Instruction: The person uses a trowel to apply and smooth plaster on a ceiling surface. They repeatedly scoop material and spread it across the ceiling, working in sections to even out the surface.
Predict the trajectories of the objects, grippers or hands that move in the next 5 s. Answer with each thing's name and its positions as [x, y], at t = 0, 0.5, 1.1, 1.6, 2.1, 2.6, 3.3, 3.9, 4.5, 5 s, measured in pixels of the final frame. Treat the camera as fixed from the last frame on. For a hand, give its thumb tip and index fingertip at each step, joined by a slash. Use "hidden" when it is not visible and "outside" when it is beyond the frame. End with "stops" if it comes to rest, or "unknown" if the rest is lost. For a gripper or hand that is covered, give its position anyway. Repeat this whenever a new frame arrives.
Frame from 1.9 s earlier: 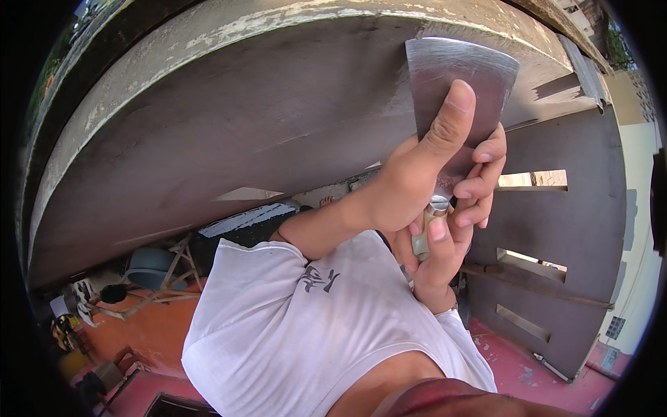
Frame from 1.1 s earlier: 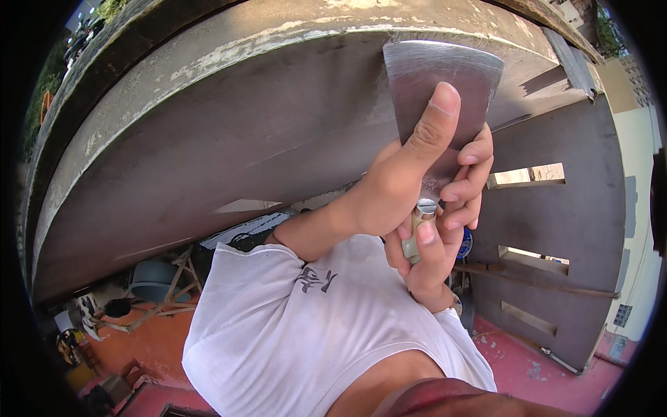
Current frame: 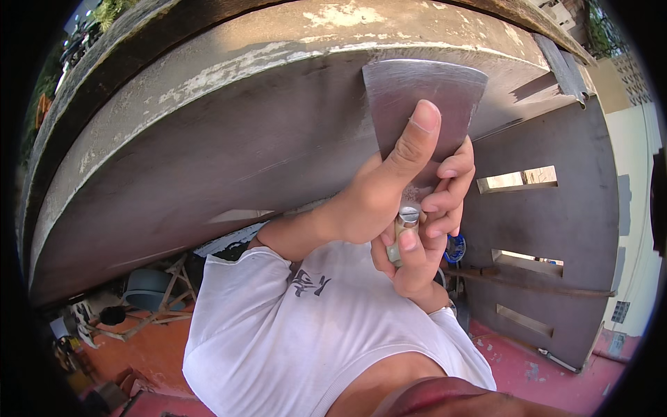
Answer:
wide steel putty knife with pale handle: [419, 154] [403, 169] [389, 168] [383, 178] [376, 182] [372, 180] [367, 176] [380, 177] [380, 176] [386, 156]
left hand: [415, 79]/[439, 180] [394, 132]/[414, 181] [381, 137]/[401, 181] [372, 147]/[393, 184] [368, 147]/[387, 187] [336, 143]/[382, 187] [328, 136]/[377, 183] [342, 131]/[391, 182] [343, 127]/[394, 184] [331, 106]/[399, 176]
right hand: [407, 235]/[423, 210] [397, 218]/[396, 199] [385, 220]/[385, 197] [382, 217]/[382, 209] [374, 222]/[369, 204] [372, 221]/[365, 209] [371, 222]/[367, 210] [381, 227]/[374, 198] [376, 227]/[383, 220] [384, 224]/[392, 214]

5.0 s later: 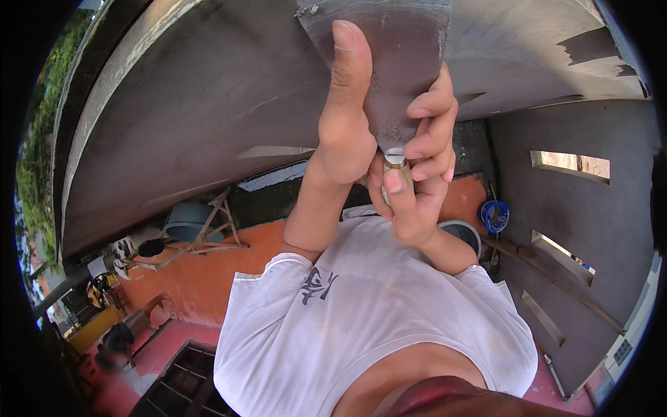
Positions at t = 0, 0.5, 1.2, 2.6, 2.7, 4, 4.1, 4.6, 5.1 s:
wide steel putty knife with pale handle: [389, 92] [392, 105] [393, 90] [389, 94] [389, 100] [390, 75] [394, 103] [396, 92] [397, 96]
left hand: [299, 33]/[399, 118] [322, 45]/[404, 126] [291, 21]/[409, 120] [279, 17]/[407, 121] [280, 23]/[407, 125] outside/[409, 93] outside/[411, 109] outside/[414, 107] outside/[412, 106]
right hand: [389, 175]/[400, 164] [383, 175]/[395, 165] [388, 175]/[404, 172] [394, 189]/[400, 171] [393, 190]/[400, 173] [393, 187]/[407, 120] [396, 189]/[408, 157] [398, 187]/[412, 170] [401, 189]/[397, 177]

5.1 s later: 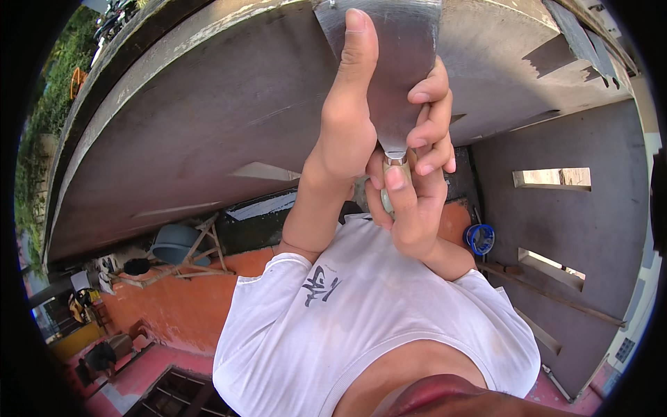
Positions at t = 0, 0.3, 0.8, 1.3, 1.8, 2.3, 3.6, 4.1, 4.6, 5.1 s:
wide steel putty knife with pale handle: [390, 94] [389, 93] [392, 94] [397, 115] [388, 108] [386, 120] [384, 87] [438, 214] [462, 223] [457, 231]
left hand: [326, 16]/[401, 99] [318, 13]/[398, 93] [327, 13]/[404, 98] [345, 56]/[406, 123] [329, 54]/[398, 121] [332, 65]/[395, 126] [328, 16]/[402, 87] [390, 157]/[399, 159] [347, 62]/[315, 14] [391, 224]/[390, 208]
right hand: [394, 174]/[390, 164] [389, 169]/[400, 115] [392, 173]/[413, 107] [397, 172]/[399, 150] [390, 167]/[393, 155] [384, 175]/[383, 166] [398, 165]/[382, 131] [447, 231]/[437, 224] [460, 232]/[452, 233] [456, 241]/[460, 230]

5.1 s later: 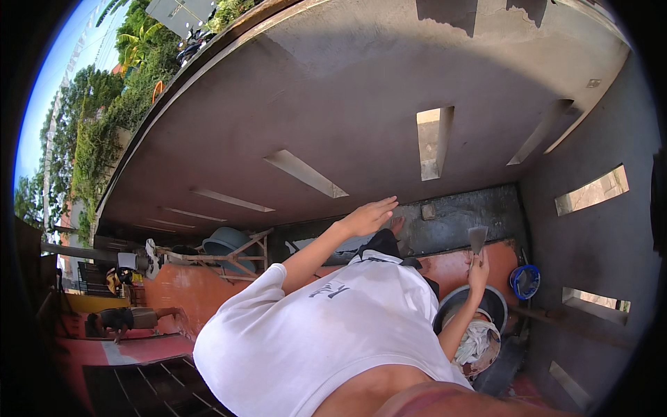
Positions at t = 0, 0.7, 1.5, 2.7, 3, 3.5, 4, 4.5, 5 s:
wide steel putty knife with pale handle: [478, 246] [381, 154] [365, 115] [353, 119] [353, 118] [354, 119] [361, 109] stops
left hand: [391, 215]/[397, 205] [378, 172]/[373, 137] [359, 125]/[352, 96] [341, 121]/[345, 96] [339, 119]/[344, 94] [339, 121]/[346, 97] [343, 112]/[349, 88] [347, 120]/[349, 94] [353, 119]/[347, 87]
right hand: [476, 256]/[482, 246] [391, 177]/[396, 159] [375, 135]/[366, 132] [358, 142]/[347, 142] [358, 140]/[347, 139] [355, 141]/[346, 143] [365, 133]/[359, 129] [365, 141]/[361, 135] [365, 136]/[367, 128]

